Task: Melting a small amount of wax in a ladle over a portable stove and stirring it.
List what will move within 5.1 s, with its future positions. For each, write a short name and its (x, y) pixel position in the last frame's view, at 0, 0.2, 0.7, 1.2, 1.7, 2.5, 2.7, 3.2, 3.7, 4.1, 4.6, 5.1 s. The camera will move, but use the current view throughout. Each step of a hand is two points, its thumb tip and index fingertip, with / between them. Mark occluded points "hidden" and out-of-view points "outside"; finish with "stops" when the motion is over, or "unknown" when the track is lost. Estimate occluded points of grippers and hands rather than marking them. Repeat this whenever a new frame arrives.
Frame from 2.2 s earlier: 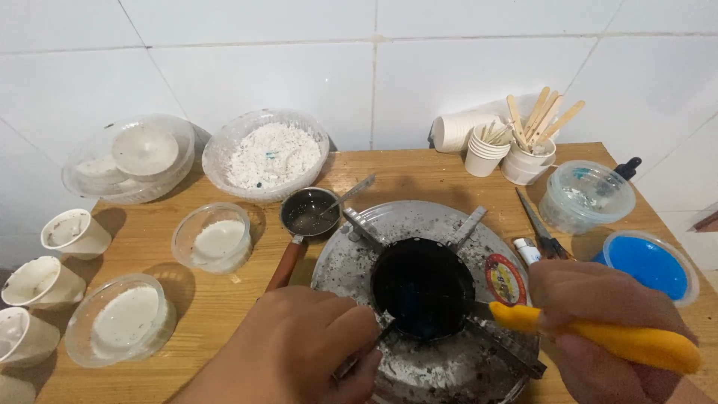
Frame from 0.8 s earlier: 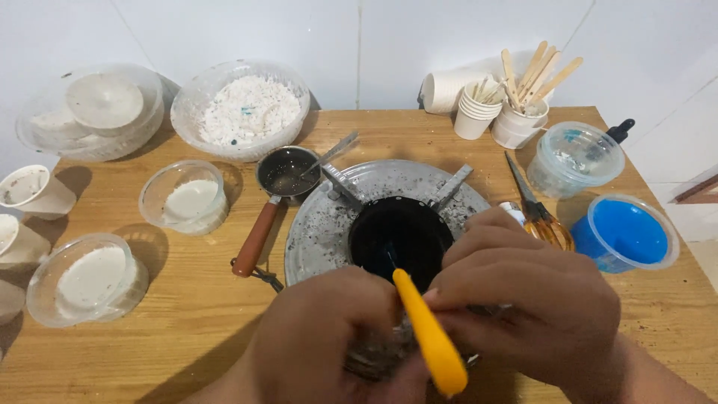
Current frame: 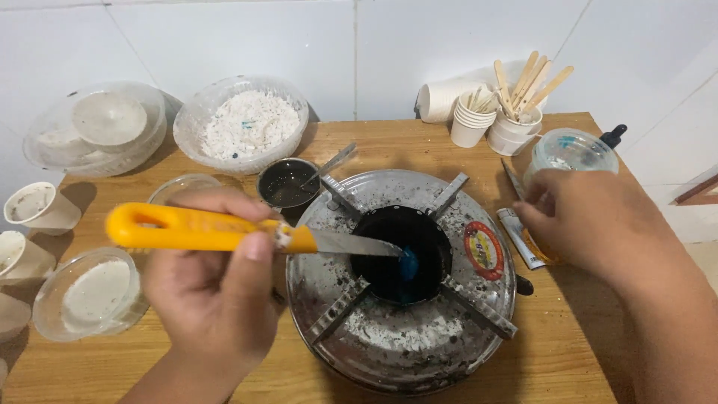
yellow-handled knife: (258, 236) (241, 222) (317, 282) (328, 295) (333, 296) (229, 231) (226, 218) (225, 230) (308, 305) (308, 304) (293, 293) (303, 280)
white lighter: (521, 238) (521, 238) (521, 238) (521, 238) (521, 238) (521, 238) (520, 229) (565, 141) (491, 222) (506, 231) (527, 196) (543, 298)
orange-handled scissors: (518, 189) (518, 189) (518, 189) (518, 189) (518, 189) (518, 189) (518, 189) (518, 189) (518, 189) (518, 189) (518, 189) (530, 203)
blue fuel gel chunk: (408, 264) (410, 285) (410, 285) (412, 276) (417, 264) (413, 234) (413, 227) (422, 199) (436, 220) (434, 221) (425, 221) (408, 246)
left hand: (256, 231)/(259, 226) (223, 212)/(226, 206) (317, 286)/(323, 273) (344, 296)/(347, 291) (343, 298)/(349, 292) (175, 224)/(206, 211) (160, 207)/(193, 198) (158, 244)/(182, 216) (290, 322)/(286, 330) (291, 321)/(296, 318) (261, 325)/(278, 305) (286, 291)/(295, 262)
right hand: (516, 208)/(533, 216) (525, 223)/(546, 230) (498, 212)/(533, 236) (496, 211)/(522, 233) (496, 210)/(524, 231) (510, 220)/(531, 228) (507, 234)/(537, 242) (559, 151)/(524, 152) (483, 208)/(534, 242) (473, 223)/(512, 265) (554, 230)/(536, 230) (513, 219)/(553, 256)

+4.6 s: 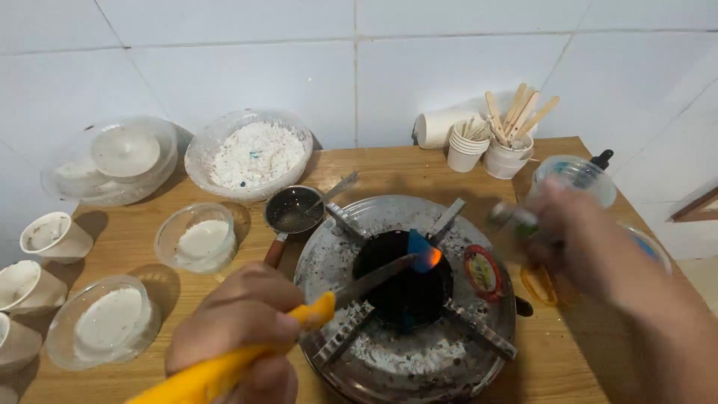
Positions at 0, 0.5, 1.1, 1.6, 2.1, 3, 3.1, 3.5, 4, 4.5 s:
yellow-handled knife: (301, 319) (309, 306) (321, 303) (313, 295) (313, 298) (298, 302) (288, 305) (251, 305) (308, 320) (290, 315)
white lighter: (518, 222) (537, 325) stops
orange-handled scissors: (538, 269) (537, 258) (536, 243) (544, 242) (545, 310) (509, 306) (525, 304) (602, 251) (533, 288) (535, 297)
blue fuel gel chunk: (421, 251) (407, 273) (403, 294) (394, 297) (393, 302) (404, 323) stops
left hand: (272, 349)/(287, 331) (294, 317)/(301, 289) (318, 309)/(314, 280) (308, 291)/(308, 273) (305, 292)/(308, 276) (290, 303)/(287, 282) (279, 309)/(276, 283) (231, 310)/(224, 285) (306, 353)/(315, 291) (282, 353)/(288, 297)
right hand: (548, 252)/(531, 253) (508, 243)/(548, 278) (555, 289)/(516, 190) (544, 268)/(572, 254) (582, 338)/(555, 307) (536, 334)/(493, 291) (555, 338)/(524, 280) (624, 290)/(613, 257) (541, 284)/(564, 287) (541, 329)/(518, 320)

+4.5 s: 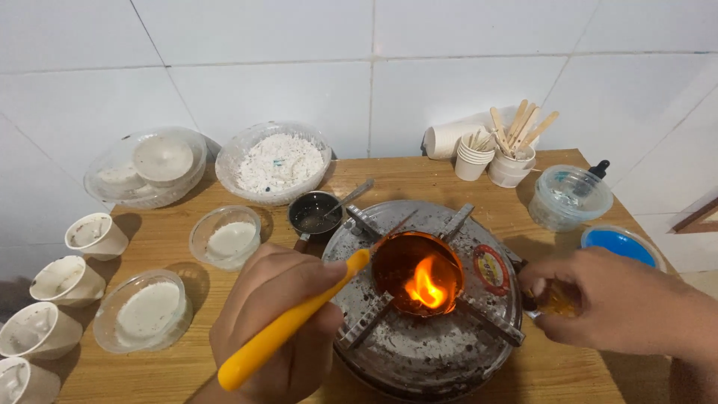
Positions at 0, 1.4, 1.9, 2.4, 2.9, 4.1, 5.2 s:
yellow-handled knife: (334, 283) (336, 247) (338, 249) (367, 275) (507, 246) (516, 239) (519, 237)
round metal portable stove: (420, 294) (421, 275) stops
left hand: (330, 311)/(331, 270) (327, 266)/(328, 237) (329, 266)/(332, 242) (373, 293)/(378, 254) (389, 315)/(363, 225) (297, 266)/(278, 285) (281, 271)/(263, 278)
right hand: (544, 320)/(523, 313) (516, 243)/(496, 236) (513, 240)/(498, 232) (507, 281)/(521, 236) (544, 305)/(518, 292) (537, 257)/(525, 245) (516, 235)/(483, 224)

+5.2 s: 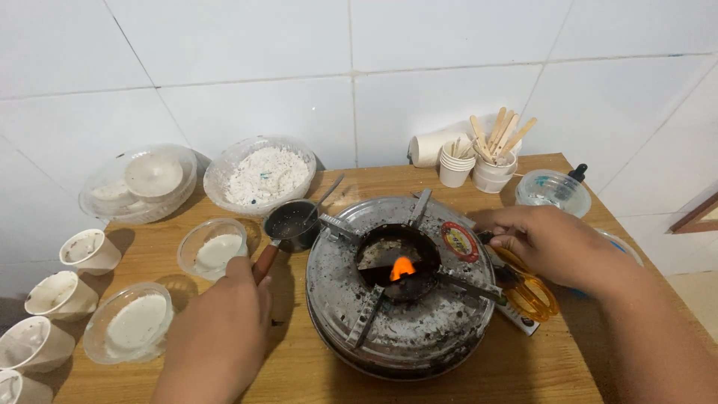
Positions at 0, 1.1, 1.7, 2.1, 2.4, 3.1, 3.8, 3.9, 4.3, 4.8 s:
wooden-handled ladle: (289, 230) (290, 238) (390, 255) (390, 259) (392, 259) (384, 247) (376, 229) stops
metal spoon: (324, 198) (348, 208) (454, 248) (454, 256) (456, 257) (445, 250) (427, 226) (427, 230) (423, 229) (416, 221)
round metal portable stove: (401, 283) (401, 283) (401, 283) (401, 283) (401, 283) (394, 271) (390, 258) stops
left hand: (265, 281)/(248, 289) (240, 324)/(222, 304) (346, 326)/(321, 308) (350, 335)/(327, 313) (361, 338)/(333, 294) (342, 314)/(316, 271) (335, 292)/(325, 264) (339, 293)/(319, 259) (334, 281)/(344, 253) (335, 284)/(345, 252)
right hand: (498, 240)/(465, 230) (514, 300)/(561, 284) (509, 299)/(555, 289) (506, 293)/(553, 286) (508, 285)/(551, 280) (506, 280)/(553, 276) (499, 276)/(532, 279) (503, 265)/(515, 267) (441, 243)/(517, 245) (450, 224)/(473, 243)

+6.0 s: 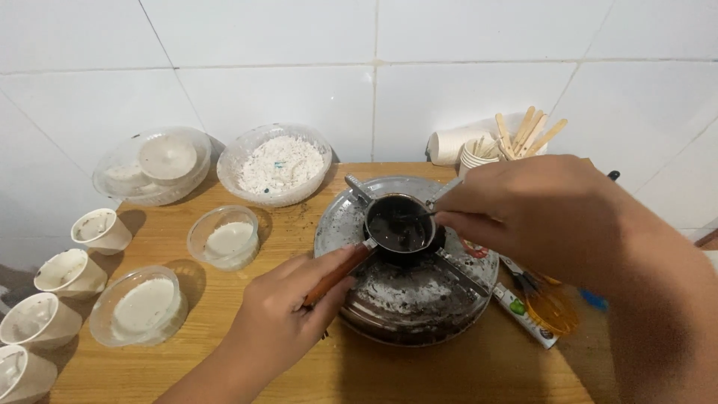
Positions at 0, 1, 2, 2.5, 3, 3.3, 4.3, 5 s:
wooden-handled ladle: (394, 229) (395, 232) (388, 230) (397, 230) (396, 230) (391, 219) (355, 192) (335, 180)
metal spoon: (426, 214) (419, 237) (404, 222) (439, 217) (414, 213) (416, 204) (406, 166) (383, 155)
left hand: (346, 283)/(355, 249) (347, 281)/(359, 252) (350, 286)/(358, 251) (350, 285)/(361, 251) (346, 279)/(361, 247) (338, 276)/(349, 239) (308, 255)/(311, 216) (295, 246)/(302, 210)
right hand: (449, 216)/(488, 243) (439, 232)/(446, 236) (427, 222)/(420, 221) (456, 210)/(483, 236) (438, 212)/(435, 217) (442, 206)/(432, 201) (466, 237)/(555, 248) (510, 255)/(512, 264)

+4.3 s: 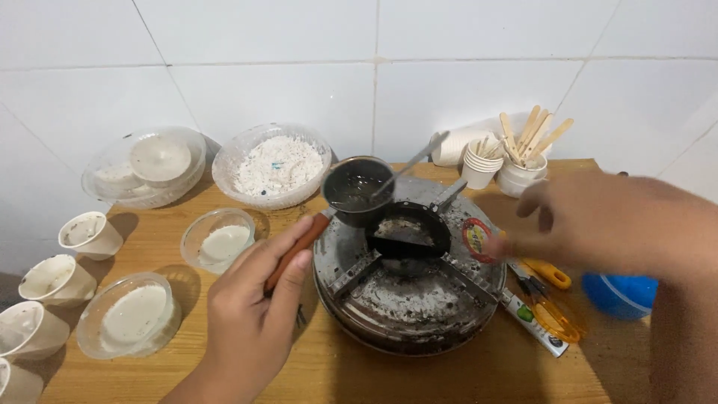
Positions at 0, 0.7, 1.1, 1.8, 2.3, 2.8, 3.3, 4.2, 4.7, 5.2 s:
wooden-handled ladle: (352, 194) (331, 182) (299, 198) (278, 269) (283, 256) (279, 248) stops
metal spoon: (407, 166) (382, 152) (346, 152) (316, 235) (317, 223) (325, 203) stops
left hand: (303, 260)/(306, 220) (288, 251)/(296, 212) (251, 268)/(259, 228) (234, 333)/(242, 290) (248, 326)/(245, 278) (257, 324)/(217, 264) (410, 242)/(387, 198) (382, 262)/(376, 228) stops
right hand: (468, 240)/(563, 252) (514, 259)/(515, 267) (515, 261)/(553, 261) (533, 249)/(572, 273) (601, 190)/(601, 209) (558, 162)/(555, 164) (537, 153)/(530, 157) (540, 156)/(534, 170) (560, 153)/(541, 160) (540, 160)/(533, 171)

